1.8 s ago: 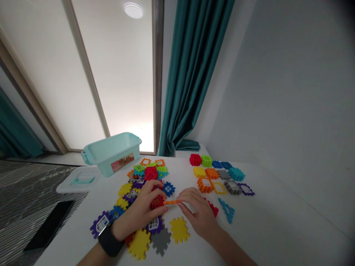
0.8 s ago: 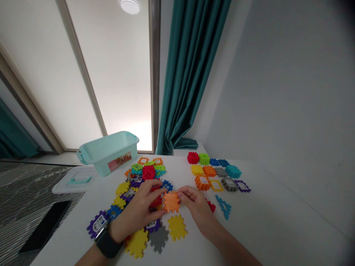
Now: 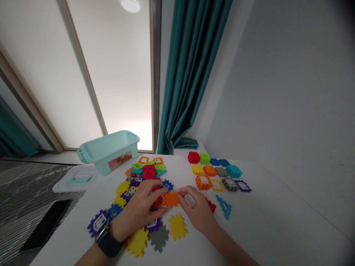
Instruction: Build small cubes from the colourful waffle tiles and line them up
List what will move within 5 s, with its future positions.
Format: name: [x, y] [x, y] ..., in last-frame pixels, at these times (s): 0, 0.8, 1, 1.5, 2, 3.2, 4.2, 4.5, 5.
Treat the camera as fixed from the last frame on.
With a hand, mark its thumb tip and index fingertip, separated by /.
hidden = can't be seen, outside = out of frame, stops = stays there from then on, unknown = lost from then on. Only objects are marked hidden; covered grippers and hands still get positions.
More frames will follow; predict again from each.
orange square waffle tile: [171, 199] [167, 196] [168, 197] [172, 199] [195, 194] [211, 168] stops
left hand: [163, 207]/[168, 193] [160, 205]/[161, 191] [162, 206]/[162, 191] [167, 208]/[167, 192] [189, 202]/[188, 189] [197, 194]/[193, 187] [195, 195]/[193, 187] [195, 195]/[193, 187] [191, 189]/[193, 183]
right hand: [181, 197]/[177, 197] [179, 206]/[172, 202] [177, 206]/[172, 202] [177, 208]/[175, 202] [202, 202]/[198, 196] [219, 173]/[214, 168] [218, 174]/[212, 170] [218, 174]/[212, 170] [213, 176]/[207, 173]

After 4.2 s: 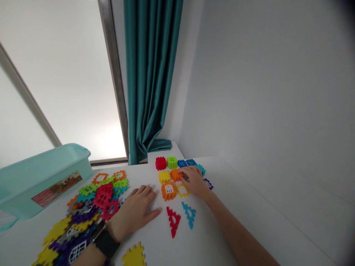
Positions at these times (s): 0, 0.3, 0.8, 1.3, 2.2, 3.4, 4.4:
red window waffle tile: [110, 210] [110, 210] [110, 210] [110, 210] [110, 210] [119, 219] [116, 216]
left hand: [158, 210]/[158, 200] [159, 210]/[158, 201] [154, 205]/[156, 197] [128, 205]/[132, 197] [98, 219]/[105, 208] [112, 235]/[115, 213] [109, 230]/[112, 209]
right hand: [184, 178]/[178, 175] [184, 178]/[178, 174] [176, 183]/[171, 181] [160, 197]/[154, 197] [123, 213]/[117, 208] [128, 209]/[127, 215] [128, 224]/[120, 222]

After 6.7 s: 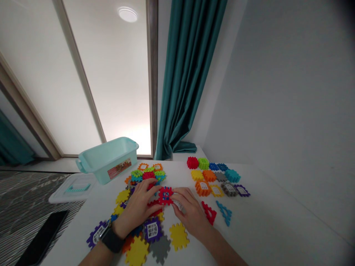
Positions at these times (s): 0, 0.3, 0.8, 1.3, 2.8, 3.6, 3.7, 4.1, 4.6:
red window waffle tile: [166, 196] [165, 196] [170, 204] [168, 206] [166, 197] [170, 189] [173, 187] [186, 169] [193, 159]
left hand: [161, 206]/[162, 189] [161, 206]/[162, 189] [162, 200]/[162, 205] [161, 197]/[159, 208] [159, 207]/[162, 193] [163, 198]/[165, 184] [166, 196]/[168, 182] [183, 176]/[182, 168] [192, 162]/[190, 157]
right hand: [176, 203]/[170, 202] [176, 204]/[169, 201] [175, 198]/[173, 201] [173, 197]/[172, 204] [173, 206]/[169, 201] [180, 197]/[174, 189] [187, 195]/[181, 187] [216, 188]/[211, 181] [221, 190]/[213, 184]

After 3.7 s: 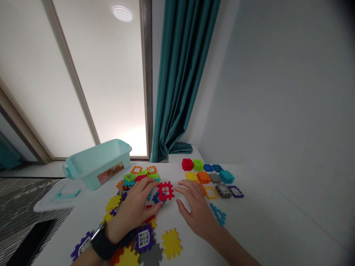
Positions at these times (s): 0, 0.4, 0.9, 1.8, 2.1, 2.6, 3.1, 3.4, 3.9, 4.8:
red window waffle tile: [165, 191] [180, 172] [187, 161] stops
left hand: [158, 201]/[160, 186] [177, 179]/[176, 170] [186, 164]/[184, 159] [187, 165]/[185, 160] [187, 165]/[184, 160] [186, 166]/[183, 159] [182, 168]/[182, 161] [180, 182]/[182, 177] [162, 202]/[166, 197] [148, 206]/[153, 200]
right hand: [180, 200]/[173, 192] [210, 191]/[204, 184] [214, 193]/[206, 187] [213, 194]/[205, 190] [214, 195]/[206, 190] [213, 195]/[205, 191] [211, 194]/[204, 191] [209, 196]/[201, 192] [200, 198]/[192, 196] [165, 205]/[160, 202]

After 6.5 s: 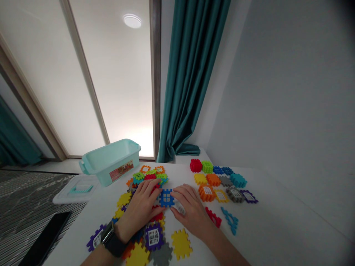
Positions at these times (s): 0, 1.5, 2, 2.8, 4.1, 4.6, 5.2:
left hand: [164, 207]/[163, 193] [159, 199]/[162, 190] [159, 200]/[165, 192] [161, 210]/[166, 195] [162, 207]/[166, 195] [162, 209]/[165, 193] [163, 202]/[164, 200]
right hand: [175, 206]/[169, 196] [176, 205]/[170, 192] [176, 208]/[170, 197] [177, 216]/[170, 195] [176, 210]/[171, 194] [176, 208]/[170, 192] [177, 198]/[175, 200]

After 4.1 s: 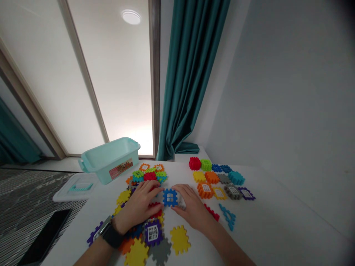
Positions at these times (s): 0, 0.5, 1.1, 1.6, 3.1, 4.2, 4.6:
blue window waffle tile: [170, 197] [167, 196] [170, 196] [166, 194] [168, 195] [182, 194] [205, 192]
left hand: [161, 204]/[165, 192] [161, 206]/[164, 190] [161, 199]/[163, 198] [160, 192]/[157, 200] [162, 204]/[163, 189] [177, 204]/[177, 189] [200, 201]/[201, 187]
right hand: [175, 207]/[170, 191] [174, 205]/[169, 190] [176, 195]/[174, 197] [174, 191]/[173, 198] [174, 203]/[169, 194] [189, 203]/[183, 195] [208, 201]/[204, 191]

